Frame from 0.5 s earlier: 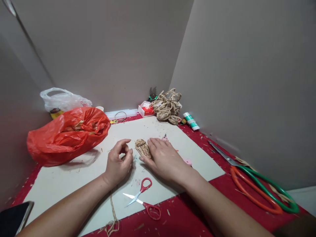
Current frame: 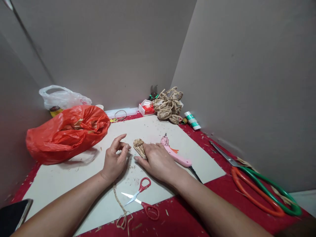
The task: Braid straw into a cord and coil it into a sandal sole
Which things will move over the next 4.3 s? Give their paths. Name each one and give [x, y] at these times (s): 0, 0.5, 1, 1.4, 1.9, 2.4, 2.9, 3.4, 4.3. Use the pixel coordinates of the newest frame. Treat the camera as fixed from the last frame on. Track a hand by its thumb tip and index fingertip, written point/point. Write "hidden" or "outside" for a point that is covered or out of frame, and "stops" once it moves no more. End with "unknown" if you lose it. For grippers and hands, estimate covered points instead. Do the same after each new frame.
braided straw cord: [118, 200] [117, 199] [119, 200] [125, 215] outside outside [205, 205] [120, 197] [112, 189]
left hand: [127, 146]/[126, 135] [126, 145]/[126, 137] [130, 146]/[132, 143] [154, 147]/[147, 146] [197, 151]/[181, 149] [228, 174]/[198, 168] [197, 208]/[201, 213] [112, 163]/[108, 167] [119, 153]/[116, 155]
right hand: [137, 156]/[143, 151] [140, 164]/[141, 156] [144, 147]/[142, 152] [147, 144]/[149, 147] [183, 144]/[165, 125] [185, 155]/[157, 128] [197, 134]/[169, 119] [161, 146]/[162, 132] [165, 133]/[162, 139]

